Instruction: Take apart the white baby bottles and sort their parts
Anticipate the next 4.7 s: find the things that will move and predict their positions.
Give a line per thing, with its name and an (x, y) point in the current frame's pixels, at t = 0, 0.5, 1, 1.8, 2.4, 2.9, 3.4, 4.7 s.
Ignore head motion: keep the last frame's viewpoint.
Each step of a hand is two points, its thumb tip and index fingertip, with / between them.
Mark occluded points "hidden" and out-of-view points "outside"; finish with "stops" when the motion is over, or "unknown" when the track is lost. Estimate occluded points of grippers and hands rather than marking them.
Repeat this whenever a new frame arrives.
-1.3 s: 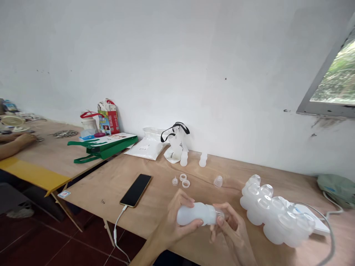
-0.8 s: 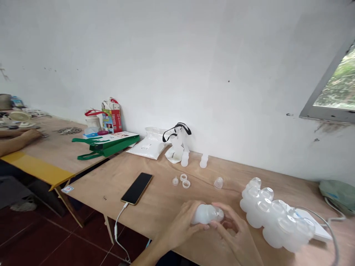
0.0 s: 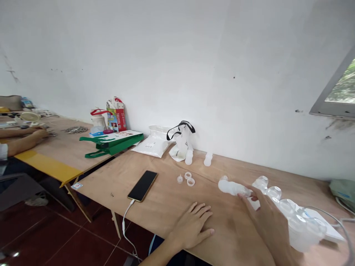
white baby bottle with clear cap: (234, 188) (243, 185) (247, 187) stops
left hand: (216, 234)/(215, 214) (216, 234)/(215, 215) (214, 234)/(216, 217) (147, 188)/(143, 180) (142, 187)/(142, 178) (142, 186)/(141, 178) (142, 193)/(145, 176) (188, 195)/(185, 206)
right hand: (243, 194)/(245, 188) (248, 176)/(250, 176) (249, 174)/(250, 171) (212, 219)/(208, 210) stops

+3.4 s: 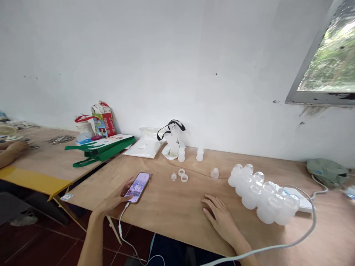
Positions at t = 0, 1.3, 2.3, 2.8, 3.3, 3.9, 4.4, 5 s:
white screw ring: (181, 172) (181, 172) (181, 172) (181, 172) (181, 172) (182, 171) (184, 171) (188, 177)
clear silicone nipple: (174, 177) (174, 177) (176, 176) (177, 176) (177, 177) (178, 177) (179, 178) (182, 182)
left hand: (135, 195)/(138, 179) (181, 190)/(179, 202) (176, 170)/(178, 168) (179, 172)/(181, 173) (178, 170)/(182, 169) (183, 179)/(186, 181) (186, 180)/(183, 168) (191, 190)/(188, 180)

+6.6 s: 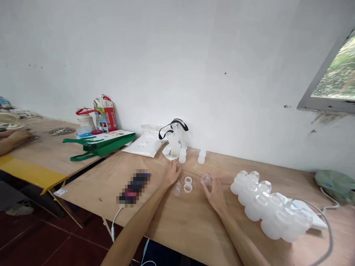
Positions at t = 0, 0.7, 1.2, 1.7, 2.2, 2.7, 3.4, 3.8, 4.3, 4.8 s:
white bottle body: (183, 156) (188, 158) (192, 159) (197, 165) (200, 180) (204, 193) stops
white bottle body: (201, 157) (201, 157) (201, 157) (199, 159) (203, 172) (207, 181) (205, 179) stops
clear dome cap: (207, 180) (204, 193) (205, 193) (205, 193) (207, 195) (213, 199) stops
clear dome cap: hidden (209, 181) (209, 182) hidden hidden hidden (213, 188) stops
left hand: (179, 168)/(179, 160) (188, 153)/(192, 146) (198, 155)/(202, 149) (203, 166)/(198, 163) (204, 184)/(200, 180) (210, 189)/(204, 185) (171, 188)/(168, 197) (172, 193)/(170, 202) (175, 192)/(170, 201) (175, 192)/(170, 201)
right hand: (203, 182)/(206, 173) (203, 183)/(204, 180) (208, 180)/(207, 176) (206, 180)/(205, 178) (207, 185)/(206, 187) (211, 188)/(208, 191) (218, 190)/(215, 189) (199, 219)/(199, 224) (199, 218)/(203, 229) (199, 218)/(202, 228)

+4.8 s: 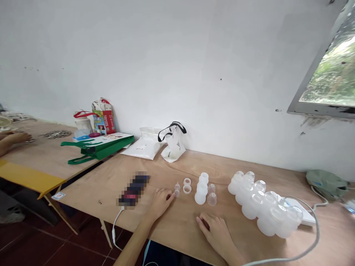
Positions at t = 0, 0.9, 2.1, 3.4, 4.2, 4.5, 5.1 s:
white screw ring: (187, 189) (187, 189) (186, 193) (181, 210) (181, 204) (187, 207) (190, 207)
clear silicone nipple: (177, 193) (177, 193) hidden (189, 201) (194, 209) stops
left hand: (174, 193)/(170, 202) (176, 193)/(174, 200) (184, 200)/(187, 196) (191, 202)/(189, 196) (184, 215)/(185, 206) (189, 216)/(192, 207) (196, 216)/(200, 204)
right hand: (199, 218)/(202, 228) (198, 218)/(202, 229) (199, 218)/(201, 228) (192, 214)/(193, 206) (195, 213)/(194, 213) (195, 213)/(193, 215) (195, 213)/(188, 207)

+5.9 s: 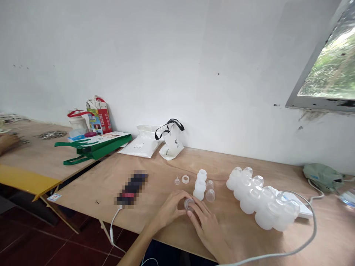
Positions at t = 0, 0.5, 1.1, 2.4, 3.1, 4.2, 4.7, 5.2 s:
white screw ring: (189, 204) (187, 205) (189, 203) (198, 205) (197, 207) (199, 206) (193, 206) (195, 208)
clear silicone nipple: (189, 205) (188, 205) (189, 203) (198, 205) (197, 207) (199, 206) (193, 207) (194, 210)
left hand: (194, 212)/(194, 202) (190, 213)/(190, 204) (191, 199)/(194, 202) (199, 202)/(198, 205) (200, 203)/(197, 210) (201, 210)/(196, 217) (194, 204)/(194, 215) (194, 209)/(189, 219)
right hand: (191, 211)/(187, 205) (190, 215)/(182, 204) (196, 211)/(188, 204) (197, 201)/(195, 206) (195, 203)/(195, 209) (198, 201)/(196, 206) (194, 204)/(191, 202) (193, 207)/(192, 209)

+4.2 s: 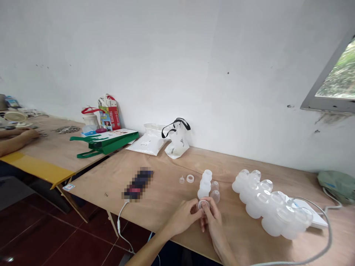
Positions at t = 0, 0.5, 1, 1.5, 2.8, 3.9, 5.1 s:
white screw ring: (204, 205) (197, 205) (199, 207) (200, 211) (196, 203) (193, 199) (197, 201)
clear silicone nipple: (204, 205) (197, 206) (198, 209) (199, 212) (196, 203) (194, 199) (197, 201)
left hand: (205, 209)/(200, 216) (199, 203)/(197, 214) (198, 209)/(192, 218) (197, 213)/(193, 220) (195, 203)/(190, 211) (195, 194)/(193, 210) (201, 202)/(195, 180)
right hand: (202, 201)/(200, 206) (199, 203)/(195, 201) (197, 206)/(196, 208) (197, 208)/(200, 213) (196, 206)/(194, 199) (196, 207)/(194, 195) (204, 202)/(197, 206)

